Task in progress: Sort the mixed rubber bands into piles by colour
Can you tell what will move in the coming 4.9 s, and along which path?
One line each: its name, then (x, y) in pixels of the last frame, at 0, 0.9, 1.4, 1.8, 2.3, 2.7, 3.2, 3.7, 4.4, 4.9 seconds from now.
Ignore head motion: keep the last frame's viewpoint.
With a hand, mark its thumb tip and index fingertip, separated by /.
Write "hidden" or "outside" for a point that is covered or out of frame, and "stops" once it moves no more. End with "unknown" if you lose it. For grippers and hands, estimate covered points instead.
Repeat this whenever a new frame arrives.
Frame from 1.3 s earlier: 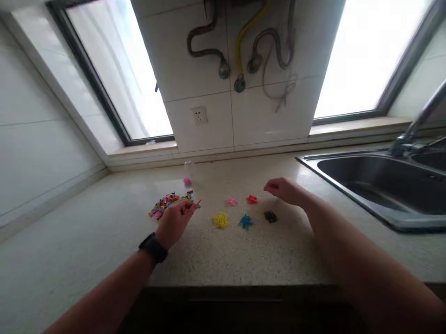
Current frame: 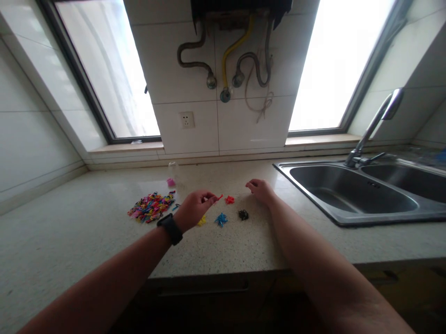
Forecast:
black rubber band: hidden hidden (180, 205) (180, 205) (180, 205) (180, 205) (180, 205) (181, 204) (233, 175) (242, 185)
left hand: (218, 197)/(217, 202) (219, 193)/(215, 198) (168, 189)/(169, 191) (146, 193)/(148, 194) (145, 194)/(146, 196) (140, 193)/(143, 195) stops
right hand: (248, 184)/(246, 187) (247, 183)/(247, 186) (248, 182)/(247, 185) (246, 183)/(246, 187) (234, 181)/(233, 182) (194, 193)/(193, 193) (180, 206)/(183, 204) (184, 203)/(185, 204) (234, 179)/(235, 179) (244, 185)/(244, 187)

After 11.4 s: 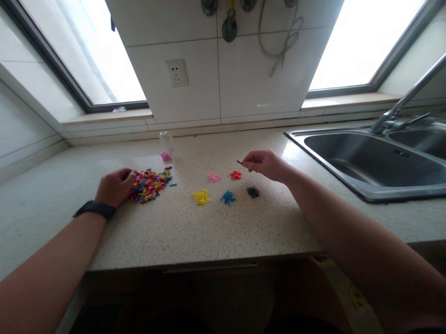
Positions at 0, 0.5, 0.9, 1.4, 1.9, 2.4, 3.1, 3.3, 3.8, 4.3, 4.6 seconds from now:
black rubber band: (239, 161) (239, 163) (239, 159) (237, 165) (240, 170) (253, 185) hidden hidden hidden hidden hidden
left hand: (135, 174)/(137, 175) (135, 174)/(137, 175) (136, 174)/(137, 175) (136, 174)/(137, 176) (136, 175)/(137, 176) (137, 175)/(137, 176) (137, 173)/(139, 175) (143, 173)/(145, 170) (152, 177)/(154, 176) (149, 174)/(151, 175) (150, 172)/(152, 174)
right hand: (242, 165)/(243, 166) (241, 166)/(242, 167) (242, 163)/(242, 164) (240, 169)/(243, 166) (244, 174)/(244, 171) (254, 186)/(254, 186) (255, 171)/(255, 173) stops

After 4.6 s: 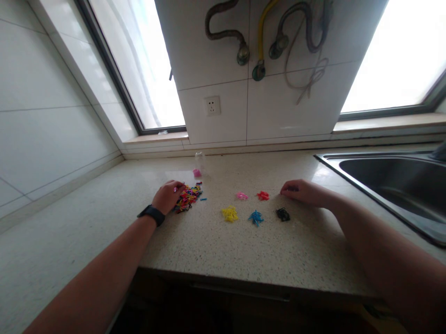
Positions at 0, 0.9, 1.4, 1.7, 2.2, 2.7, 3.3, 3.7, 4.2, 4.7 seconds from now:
black rubber band: hidden hidden (185, 187) (212, 188) (247, 212) (265, 226) (287, 216) hidden hidden hidden
left hand: (185, 187)/(186, 188) (185, 184)/(184, 189) (186, 181)/(186, 189) (209, 184)/(209, 194) (244, 205)/(241, 218) (266, 221)/(261, 230) (286, 215)/(283, 215) (272, 210)/(271, 209) (211, 227)/(213, 230) (213, 229)/(215, 232)
right hand: (282, 194)/(282, 196) (282, 194)/(282, 196) (282, 194)/(282, 195) (282, 194)/(282, 196) (282, 195)/(281, 195) (283, 196)/(281, 196) (284, 196)/(280, 196) (284, 197)/(281, 196) (284, 197)/(282, 196) (270, 183)/(269, 185)

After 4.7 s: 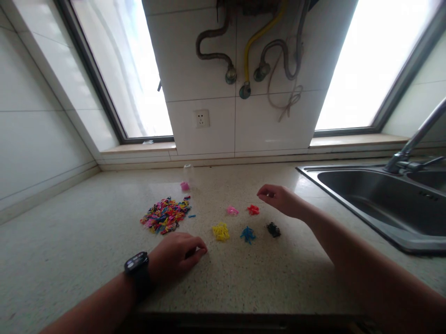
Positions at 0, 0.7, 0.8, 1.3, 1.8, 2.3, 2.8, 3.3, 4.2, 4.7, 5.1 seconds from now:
blue rubber band: (192, 216) (192, 216) (192, 216) (219, 202) (258, 195) (262, 193) (264, 196) (263, 196) (261, 211) (258, 216) (259, 211)
right hand: (259, 196)/(259, 198) (196, 217)/(197, 214) (196, 216)/(197, 215) (223, 203)/(222, 203) (259, 198)/(259, 200) (262, 196)/(262, 196) (263, 197)/(264, 195) (263, 198)/(264, 195) (266, 216)/(269, 209) (262, 224)/(269, 219) (263, 216)/(264, 213)

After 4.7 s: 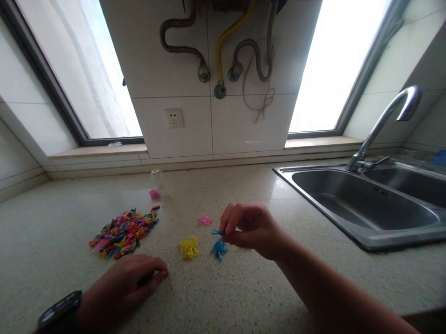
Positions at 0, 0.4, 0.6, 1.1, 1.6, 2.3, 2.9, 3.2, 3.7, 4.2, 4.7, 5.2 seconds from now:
blue rubber band: (217, 233) (222, 224) (220, 231) (221, 245) hidden hidden hidden hidden hidden hidden hidden hidden
left hand: (161, 276)/(167, 278) (160, 276)/(167, 277) (161, 275)/(168, 277) (161, 276)/(167, 278) (161, 275)/(167, 276) (139, 233)/(145, 227) (130, 231)/(132, 226) (130, 229)/(132, 226) (131, 224)/(132, 225) (131, 224)/(132, 225) (132, 224)/(131, 226) (131, 223)/(129, 230)
right hand: (223, 243)/(231, 236) (227, 230)/(229, 226) (224, 234)/(225, 233) (227, 245)/(224, 248) (224, 243)/(221, 242) (239, 213)/(239, 216) (238, 217)/(239, 220) stops

